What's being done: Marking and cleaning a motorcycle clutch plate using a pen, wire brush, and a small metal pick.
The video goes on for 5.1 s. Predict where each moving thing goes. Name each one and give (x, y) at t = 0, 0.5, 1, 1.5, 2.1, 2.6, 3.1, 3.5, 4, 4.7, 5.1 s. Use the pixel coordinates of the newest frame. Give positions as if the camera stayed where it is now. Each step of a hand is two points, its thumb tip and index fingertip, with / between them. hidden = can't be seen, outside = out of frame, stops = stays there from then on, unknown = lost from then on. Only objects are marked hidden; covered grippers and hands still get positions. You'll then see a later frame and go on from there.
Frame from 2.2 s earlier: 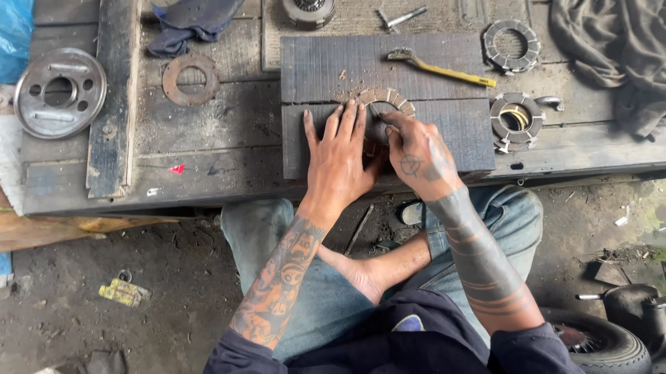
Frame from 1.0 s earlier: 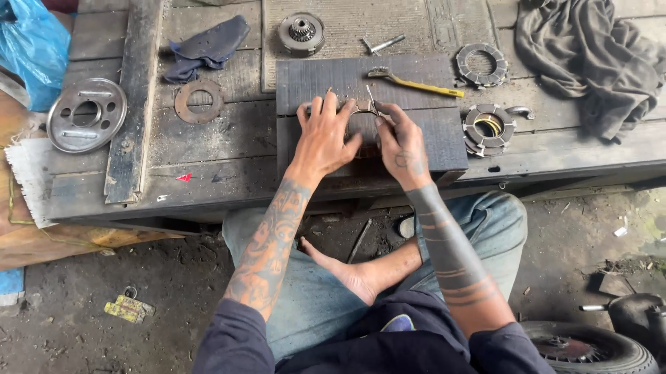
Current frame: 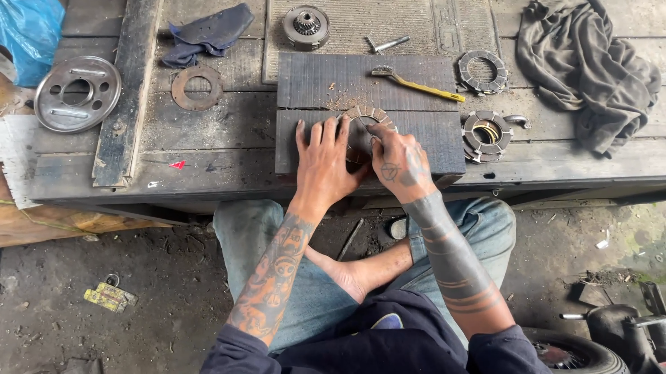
thin metal pick with black handle: (365, 126) (363, 127) (362, 124) (366, 116) (371, 107) (379, 104) (369, 125) stops
left hand: (369, 167)/(344, 119) (368, 171)/(345, 120) (366, 170)/(348, 116) (361, 170)/(351, 116) (372, 167)/(350, 114) (385, 162)/(352, 107) (376, 166)/(355, 114) (372, 168)/(355, 117) (366, 168)/(354, 118) stops
right hand: (379, 144)/(369, 133) (379, 145)/(367, 132) (378, 140)/(366, 131) (372, 137)/(363, 122) (386, 125)/(375, 114) (391, 125)/(383, 112) (384, 141)/(375, 133) (386, 138)/(377, 130) (381, 133)/(371, 123) (368, 141)/(367, 117) (377, 139)/(369, 129)

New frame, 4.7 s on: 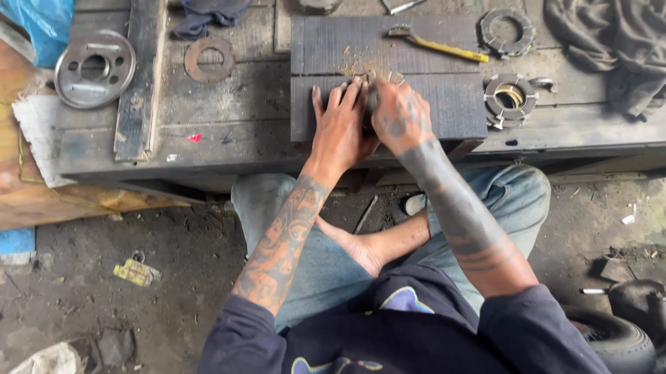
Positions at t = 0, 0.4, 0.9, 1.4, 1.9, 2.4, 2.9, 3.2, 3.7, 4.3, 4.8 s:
thin metal pick with black handle: (375, 88) (375, 86) (392, 73) (377, 89) (377, 88) (370, 84) (387, 78) (398, 73) (403, 75) (384, 93) (381, 89)
left hand: (374, 134)/(364, 86) (372, 129)/(364, 86) (375, 124)/(374, 74) (377, 133)/(361, 83) (377, 133)/(361, 84) (370, 138)/(362, 83) (376, 137)/(367, 88) (392, 128)/(377, 73) (386, 131)/(387, 80) (382, 142)/(369, 86) (385, 139)/(370, 86)
right hand: (377, 106)/(376, 80) (385, 102)/(377, 92) (405, 90)/(396, 76) (393, 104)/(383, 91) (391, 102)/(382, 90) (389, 98)/(380, 84) (386, 93)/(380, 88) (408, 94)/(400, 87) (412, 93)/(403, 86) (401, 108)/(390, 98) (397, 111)/(387, 93)

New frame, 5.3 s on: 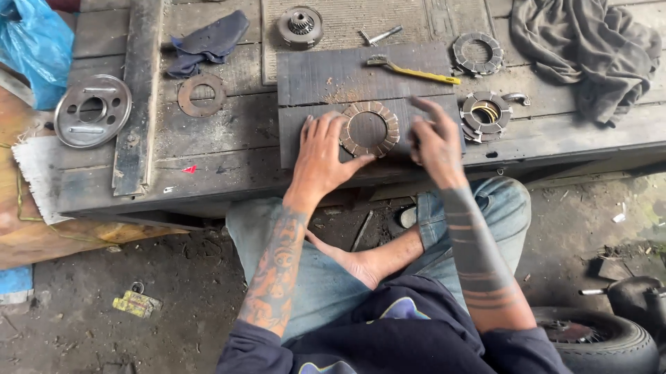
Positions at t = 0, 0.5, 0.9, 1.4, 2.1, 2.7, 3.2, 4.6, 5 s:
brown segmented clutch friction plate: (368, 129) (371, 127) (372, 130) (366, 135) (357, 134) (249, 145) (265, 157) (298, 140) (308, 133)
thin metal pick with black handle: (423, 134) (486, 154) (492, 135) hidden hidden (492, 107) stops
yellow-handled wire brush: (413, 72) (413, 72) (413, 72) (413, 72) (413, 72) (366, 126) (383, 52) (426, 80) (368, 112)
left hand: (374, 155)/(347, 119) (361, 104)/(351, 106) (367, 123)/(351, 105) (375, 171)/(380, 148) (349, 159)/(364, 142) (226, 161)/(230, 152) (241, 171)/(245, 163) (274, 151)/(284, 148) (322, 158)/(289, 117)
right hand: (418, 118)/(411, 97) (493, 168)/(490, 153) (494, 147)/(491, 138) (463, 89)/(458, 80) (490, 66)/(499, 50) (367, 123)/(369, 130) (373, 56)/(379, 56) (420, 91)/(429, 85) (363, 123)/(357, 116)

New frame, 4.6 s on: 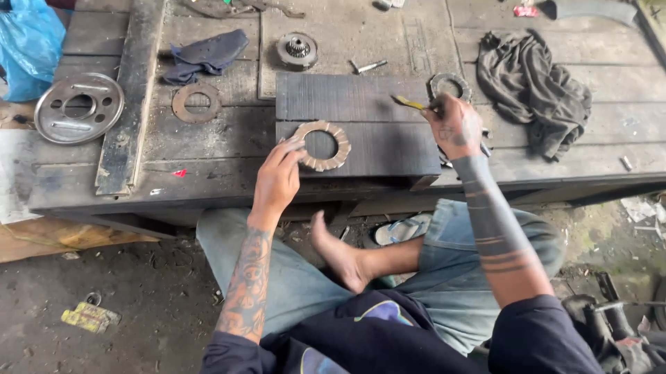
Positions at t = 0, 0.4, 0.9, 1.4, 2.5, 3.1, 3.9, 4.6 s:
brown segmented clutch friction plate: (321, 145) (327, 140) (326, 141) (328, 142) (337, 148) (347, 145) (340, 131) (340, 129)
yellow-handled wire brush: (425, 107) (377, 129) (366, 127) (370, 127) (404, 125) (395, 145) (388, 121) (398, 117)
left hand: (296, 154)/(305, 152) (338, 165)/(309, 124) (339, 166)/(309, 125) (339, 167)/(310, 127) (347, 171)/(318, 132) (358, 167)/(331, 130) (353, 153)/(321, 115) (357, 154)/(322, 118)
right hand: (424, 113)/(432, 109) (380, 134)/(375, 128) (361, 129)/(364, 127) (367, 129)/(372, 126) (403, 124)/(407, 121) (388, 149)/(393, 143) (387, 125)/(389, 119) (400, 118)/(399, 115)

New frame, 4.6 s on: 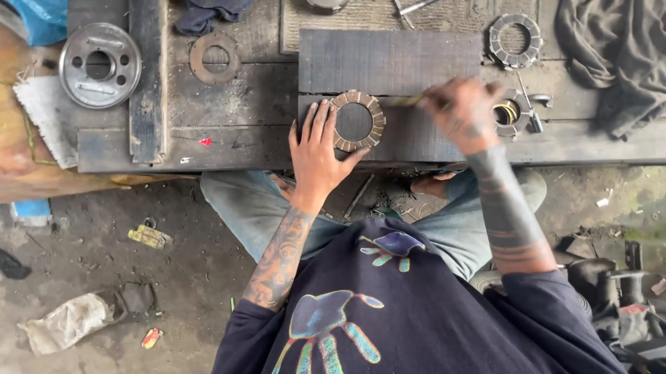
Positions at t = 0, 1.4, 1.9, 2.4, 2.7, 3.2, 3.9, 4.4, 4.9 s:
brown segmented clutch friction plate: (354, 122) (355, 121) (356, 121) (355, 119) (359, 120) (367, 129) (366, 131) (365, 132) (369, 122)
yellow-handled wire brush: (425, 101) hidden (410, 113) (430, 76) (434, 74) (442, 77) (434, 76) (421, 95) (442, 64)
left hand: (370, 149)/(334, 109) (371, 145)/(336, 111) (371, 146)/(336, 111) (367, 145)/(336, 109) (362, 150)/(342, 107) (361, 160)/(352, 111) (361, 161)/(351, 112) (360, 163)/(351, 114) (377, 156)/(350, 112)
right hand: (428, 102)/(428, 96) (458, 75)/(472, 73) (413, 105)/(418, 99) (408, 99)/(412, 96) (423, 81)/(431, 81) (431, 82)/(435, 80) (413, 86)/(421, 85) (413, 95)/(418, 95) (429, 69)/(427, 68)

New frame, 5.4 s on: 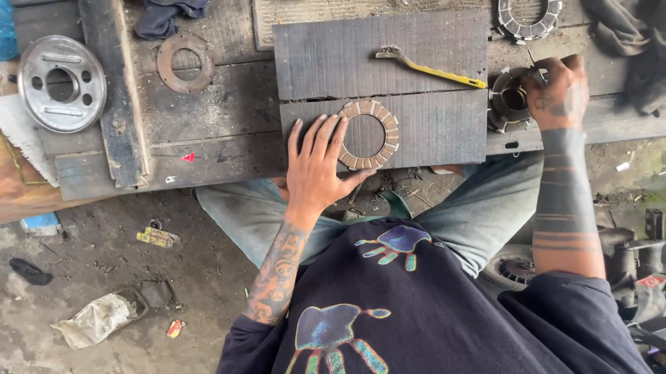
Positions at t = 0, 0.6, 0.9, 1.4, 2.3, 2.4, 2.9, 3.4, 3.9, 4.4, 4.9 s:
brown segmented clutch friction plate: (364, 135) (370, 135) (371, 137) (373, 138) (373, 138) (373, 140) (373, 140) (374, 140) (363, 150) (342, 160) (332, 172)
thin metal pick with black handle: (535, 64) (437, 99) (376, 121) (371, 125) hidden hidden hidden hidden (390, 129) (383, 152) (395, 158)
left hand: (376, 169)/(343, 117) (380, 174)/(353, 111) (376, 178)/(356, 113) (375, 180)/(356, 116) (369, 177)/(357, 118) (371, 177)/(357, 118) (371, 178)/(357, 119) (369, 182)/(358, 118) (361, 185)/(346, 110) (343, 200)/(343, 183) (314, 190)/(315, 178)
right hand: (534, 82)/(539, 67) (415, 130)/(414, 119) (388, 139)/(385, 135) (387, 142)/(379, 137) (379, 140)/(369, 133) (378, 139)/(369, 133) (376, 136)/(368, 127) (373, 137)/(369, 124) (400, 133)/(396, 130) (395, 163)/(392, 155) (405, 164)/(402, 162)

